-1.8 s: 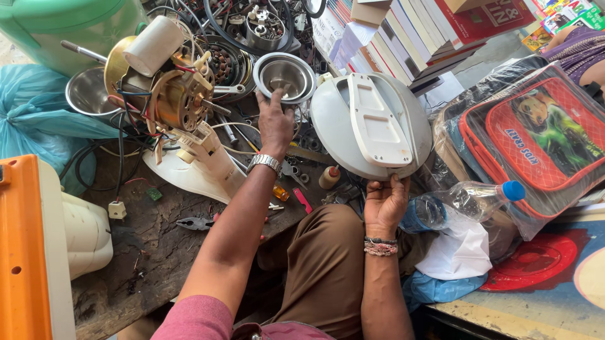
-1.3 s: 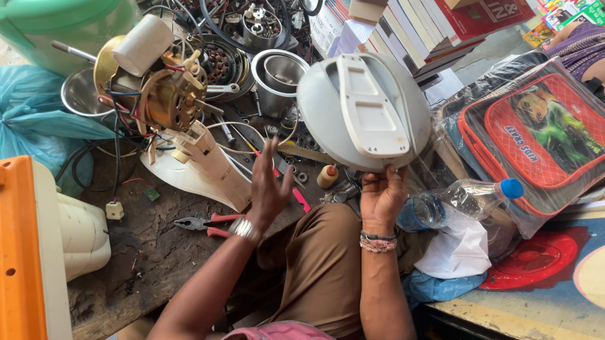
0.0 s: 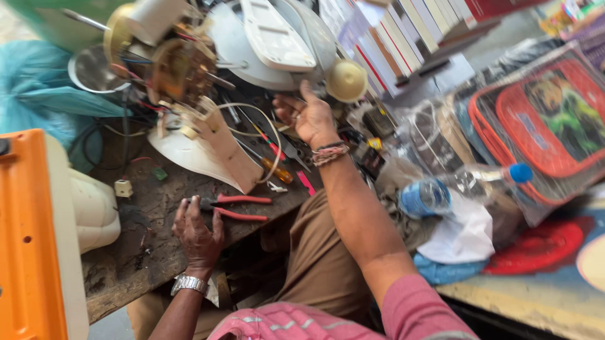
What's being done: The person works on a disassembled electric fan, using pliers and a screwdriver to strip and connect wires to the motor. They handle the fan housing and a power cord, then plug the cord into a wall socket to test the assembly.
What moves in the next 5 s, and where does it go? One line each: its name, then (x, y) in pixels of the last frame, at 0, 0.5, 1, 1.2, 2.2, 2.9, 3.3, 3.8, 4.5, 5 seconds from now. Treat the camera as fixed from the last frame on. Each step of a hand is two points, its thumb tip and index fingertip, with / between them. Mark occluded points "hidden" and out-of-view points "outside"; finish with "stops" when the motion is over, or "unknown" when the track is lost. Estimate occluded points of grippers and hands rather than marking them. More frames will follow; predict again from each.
left hand: (217, 213)/(195, 197) (215, 214)/(199, 198) (213, 216)/(194, 203) (212, 217)/(193, 204) (211, 217)/(194, 203) (208, 219)/(191, 206) (202, 226)/(203, 222) stops
right hand: (302, 79)/(284, 91) (256, 142)/(256, 131) (247, 165)/(249, 159) (244, 169)/(249, 163) (222, 182)/(241, 144) (224, 179)/(237, 154) (250, 156)/(259, 142) (283, 146)/(288, 137) (260, 155)/(265, 141) (261, 155)/(267, 141)

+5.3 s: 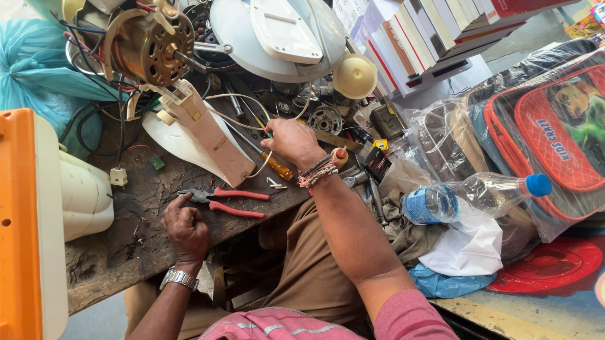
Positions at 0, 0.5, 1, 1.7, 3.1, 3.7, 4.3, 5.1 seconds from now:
right hand: (263, 145)/(270, 132) (263, 146)/(271, 131) (250, 162)/(259, 150) (255, 156)/(265, 145) (251, 162)/(260, 150) (257, 162)/(266, 150) (248, 174)/(257, 159) (222, 206)/(232, 190)

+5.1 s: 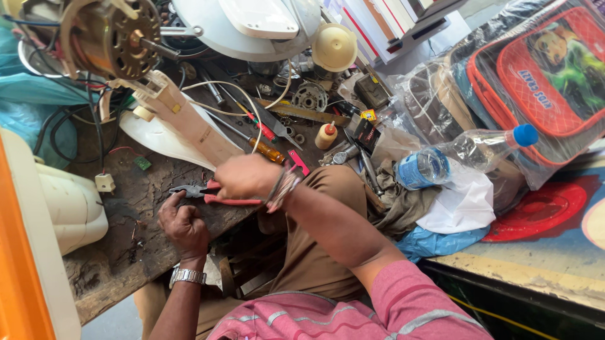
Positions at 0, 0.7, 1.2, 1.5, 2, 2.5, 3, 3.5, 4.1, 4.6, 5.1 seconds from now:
red-handled pliers: (210, 193) (210, 193) (210, 193) (210, 193) (210, 193) (212, 201) (211, 205) (209, 204) (209, 201) (203, 208) (181, 225)
short white wire piece: hidden hidden hidden (298, 118) (195, 196) (183, 220) (253, 305) (270, 301) (282, 293) (98, 131) (89, 144)
left hand: (191, 213)/(196, 215) (191, 213)/(197, 215) (191, 215)/(197, 215) (192, 217)/(190, 209) (190, 204)/(192, 191) (189, 228)/(184, 222) outside outside outside/(305, 333) (102, 141)/(99, 135) (126, 142)/(121, 134)
right hand: (218, 202)/(225, 185) (339, 109)/(338, 98) (339, 95)/(341, 90) (290, 117)/(287, 110) (197, 202)/(201, 205) (230, 217)/(226, 197) (223, 209)/(223, 193) (222, 206)/(222, 192) (222, 206)/(224, 192) (206, 195)/(211, 190) (152, 133)/(143, 114)

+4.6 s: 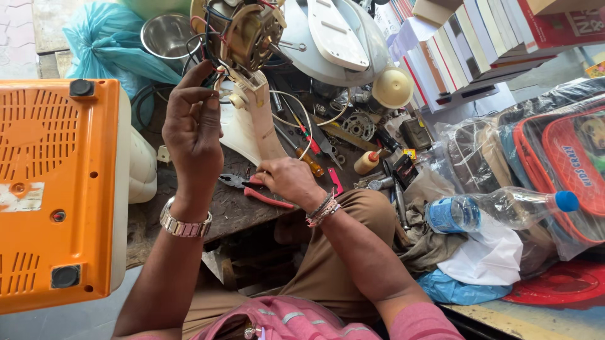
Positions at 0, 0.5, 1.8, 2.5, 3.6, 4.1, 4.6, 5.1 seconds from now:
short white wire piece: (214, 91) (203, 99) (187, 107) (194, 108) (200, 113) (202, 110) stops
left hand: (213, 99)/(214, 94) (231, 105)/(231, 97) (224, 97)/(225, 89) (236, 98)/(233, 89) (237, 108)/(238, 99) (242, 108)/(241, 96) stops
right hand: (256, 176)/(259, 173) (251, 104)/(251, 86) (244, 103)/(247, 86) (248, 103)/(252, 89) (258, 107)/(252, 116) (253, 112)/(252, 99) (253, 110)/(262, 97) (263, 104)/(251, 111)

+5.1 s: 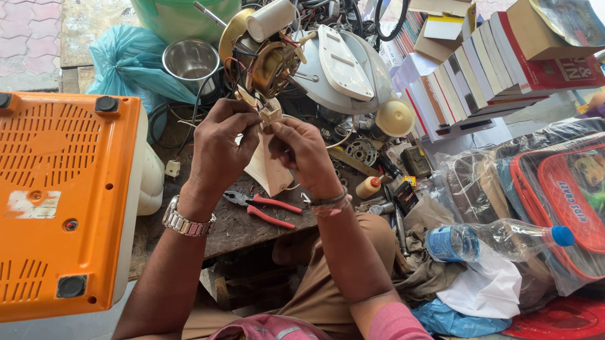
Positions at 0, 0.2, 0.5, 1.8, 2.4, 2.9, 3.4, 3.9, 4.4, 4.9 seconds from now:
right hand: (276, 123)/(264, 129) (272, 130)/(276, 118) (267, 125)/(262, 125) (266, 129)/(269, 119) (274, 131)/(283, 121) (269, 127)/(272, 124) (277, 126)/(268, 133) (269, 130)/(273, 123) (272, 132)/(274, 129) (269, 126)/(273, 122)

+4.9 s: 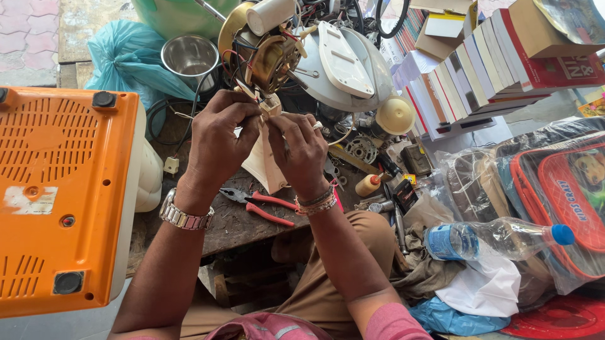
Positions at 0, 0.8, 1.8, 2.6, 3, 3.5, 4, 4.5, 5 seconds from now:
red-handled pliers: (254, 201) (254, 201) (254, 201) (259, 200) (278, 195) (286, 180) (282, 180) (286, 184) (282, 186)
short white wire piece: (221, 117) (247, 117) (271, 143) (264, 138) (264, 135) (277, 146) (272, 148) (282, 154) hidden
left hand: (256, 119)/(258, 109) (209, 154)/(197, 154) (269, 150)/(271, 131) (257, 143)/(256, 132) (260, 142)/(259, 132) (275, 154)/(274, 143) (268, 152)/(266, 150) (274, 160)/(274, 153) (272, 149)/(270, 142)
right hand: (270, 123)/(274, 119) (266, 126)/(273, 123) (277, 144)/(279, 136) (267, 213)/(268, 206) (282, 214)/(285, 207) (283, 210)/(284, 180) (296, 201)/(275, 204) (285, 215)/(271, 182) (282, 220)/(266, 191)

